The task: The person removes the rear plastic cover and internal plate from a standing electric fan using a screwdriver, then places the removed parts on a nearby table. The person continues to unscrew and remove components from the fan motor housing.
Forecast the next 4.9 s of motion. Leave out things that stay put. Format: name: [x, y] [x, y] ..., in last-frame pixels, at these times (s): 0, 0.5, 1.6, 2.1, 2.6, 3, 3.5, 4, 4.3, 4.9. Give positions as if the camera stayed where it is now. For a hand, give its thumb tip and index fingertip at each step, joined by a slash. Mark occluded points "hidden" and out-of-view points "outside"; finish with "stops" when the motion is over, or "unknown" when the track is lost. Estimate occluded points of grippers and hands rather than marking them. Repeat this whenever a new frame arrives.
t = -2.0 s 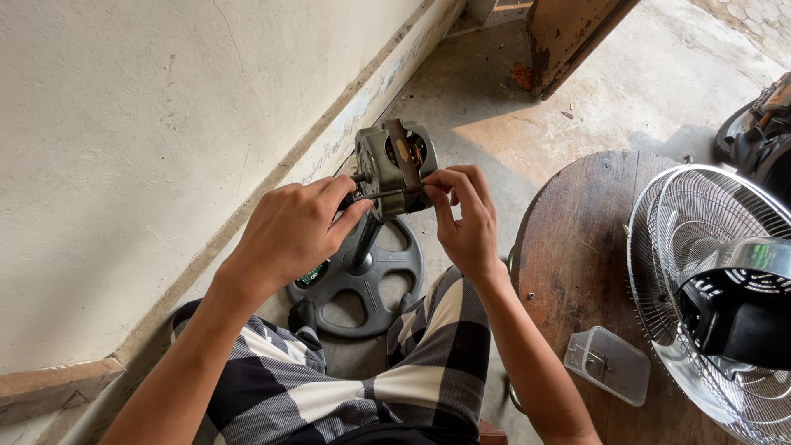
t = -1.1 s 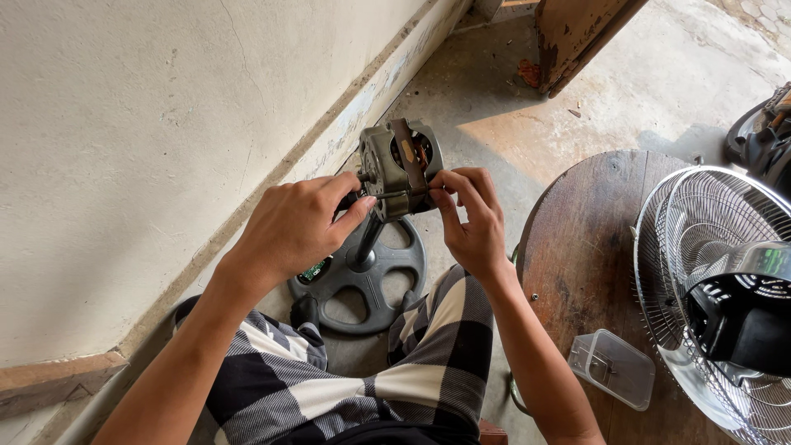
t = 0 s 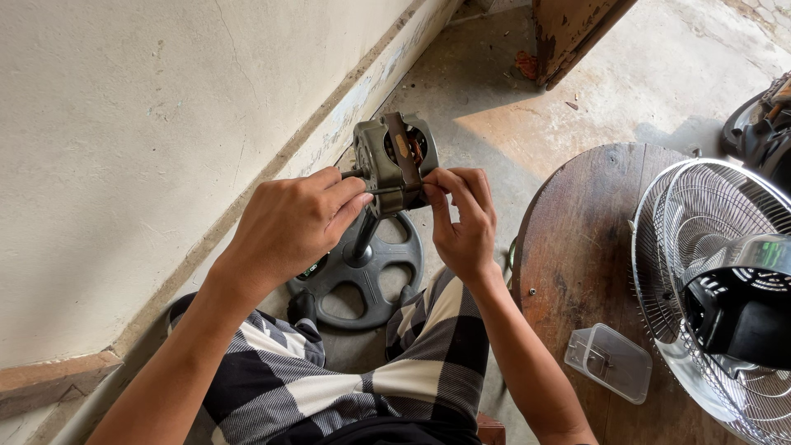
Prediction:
left hand: [365, 203]/[356, 198] [367, 211]/[354, 198] [369, 201]/[357, 202] [367, 202]/[362, 187] [368, 203]/[361, 189] [376, 203]/[370, 184] [378, 202]/[364, 196] [377, 205]/[363, 206] [378, 203]/[360, 210] [376, 210]/[360, 199]

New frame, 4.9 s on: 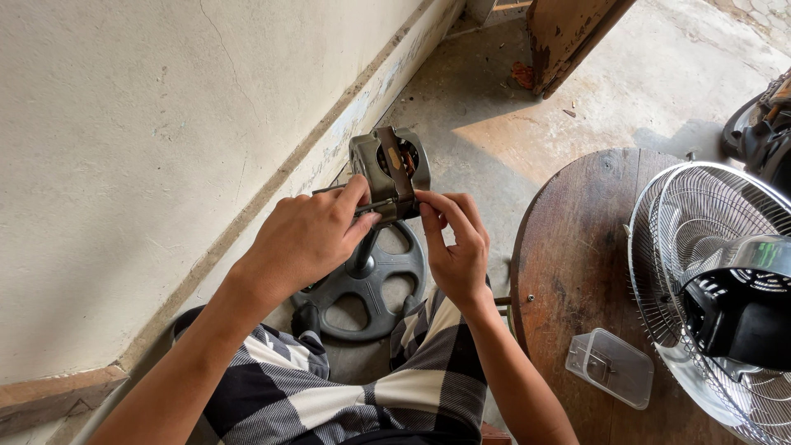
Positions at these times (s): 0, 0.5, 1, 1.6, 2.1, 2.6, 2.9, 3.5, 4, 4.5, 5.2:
black-handled screwdriver: [353, 211] [351, 208] [339, 207] [338, 209] [335, 209] [333, 214] [333, 214] [333, 215] [332, 213] [334, 214] [361, 210]
left hand: [372, 220]/[356, 210] [376, 213]/[354, 209] [373, 208]/[360, 206] [373, 207]/[355, 216] [375, 204]/[359, 207] [379, 207]/[363, 197] [381, 206]/[361, 199] [382, 205]/[365, 199] [380, 204]/[368, 205] [380, 208]/[370, 208] [368, 225]/[364, 204]

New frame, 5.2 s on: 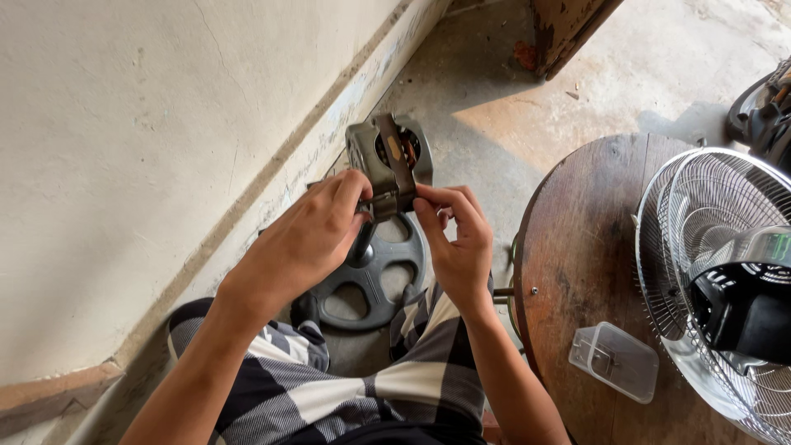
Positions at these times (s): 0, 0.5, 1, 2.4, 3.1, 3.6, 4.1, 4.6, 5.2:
black-handled screwdriver: [358, 208] [339, 215] [330, 212] [328, 209] stops
left hand: [365, 223]/[361, 201] [367, 209]/[358, 205] [370, 212]/[360, 207] [372, 211]/[357, 203] [373, 202]/[358, 197] stops

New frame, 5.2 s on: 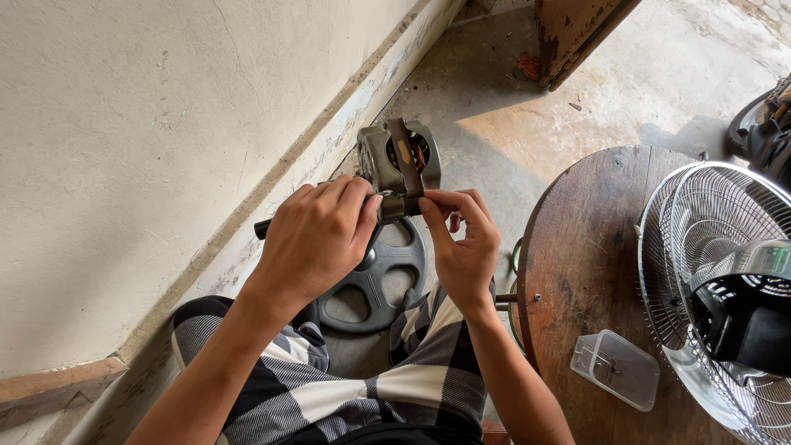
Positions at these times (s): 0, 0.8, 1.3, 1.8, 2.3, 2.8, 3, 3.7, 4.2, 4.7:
black-handled screwdriver: [331, 210] [373, 208] [374, 215] [371, 220] [356, 225] [361, 273] [368, 288] [399, 322] [407, 325] [403, 319]
long silver bolt: hidden [399, 196] [403, 194] [402, 195] [391, 199] [401, 245] [408, 261] [429, 308] [439, 310] [442, 305]
left hand: [376, 204]/[365, 204] [398, 206]/[394, 188] [395, 210]/[393, 187] [393, 211]/[390, 190] [381, 210]/[374, 193] [392, 256]/[384, 239] [399, 273]/[396, 255] [430, 315]/[428, 299] [432, 318]/[437, 299] [444, 311]/[440, 295]
right hand: [423, 203]/[424, 194] [424, 202]/[425, 192] [425, 203]/[429, 193] [427, 204]/[430, 191] [425, 208]/[429, 193] [417, 250]/[418, 234] [424, 267]/[421, 253] [431, 294]/[425, 295] [438, 295]/[430, 296] [456, 308]/[453, 296]

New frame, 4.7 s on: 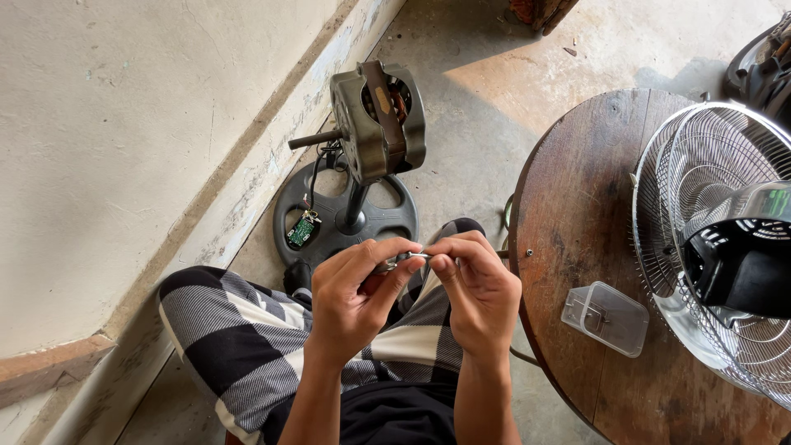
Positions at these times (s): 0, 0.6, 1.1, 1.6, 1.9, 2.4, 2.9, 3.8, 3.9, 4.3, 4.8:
black-handled screwdriver: [378, 271] [404, 251] [464, 263] [504, 251] [502, 247] [498, 248] [475, 273] [430, 304] stops
long silver bolt: [419, 256] [445, 257] [510, 264] [536, 251] [534, 246] [533, 243] [518, 264] [476, 284] stops
small metal nut: [529, 252] [529, 252] [529, 252] [530, 249] [524, 249] [518, 255] [506, 272] [477, 282] stops
left hand: [421, 261]/[415, 244] [442, 257]/[445, 252] [502, 265]/[502, 261] [532, 252]/[526, 249] [529, 249]/[523, 246] [529, 248]/[521, 242] [513, 269]/[508, 255] [471, 291]/[465, 276] stops
right hand: [435, 259]/[431, 247] [455, 267]/[462, 253] [523, 269]/[531, 260] [550, 250]/[557, 240] [546, 247]/[552, 240] [545, 251]/[546, 240] [528, 270]/[532, 257] [489, 289]/[489, 274] stops

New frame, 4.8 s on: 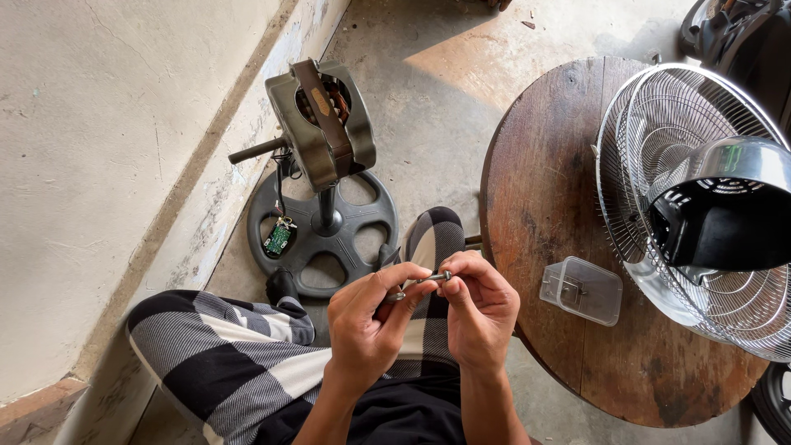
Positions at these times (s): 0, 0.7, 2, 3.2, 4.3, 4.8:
black-handled screwdriver: [388, 300] [379, 298] [362, 293] stops
long silver bolt: [436, 277] [427, 273] [422, 274] stops
small metal nut: [447, 274] [437, 270] [437, 272] stops
left hand: [431, 285]/[420, 269] [418, 281]/[412, 264] [411, 282]/[403, 267] stops
right hand: [448, 281]/[448, 267] [437, 279]/[438, 262] [435, 281]/[435, 269] [425, 282]/[431, 261] [427, 288]/[435, 269] [423, 289]/[439, 262]

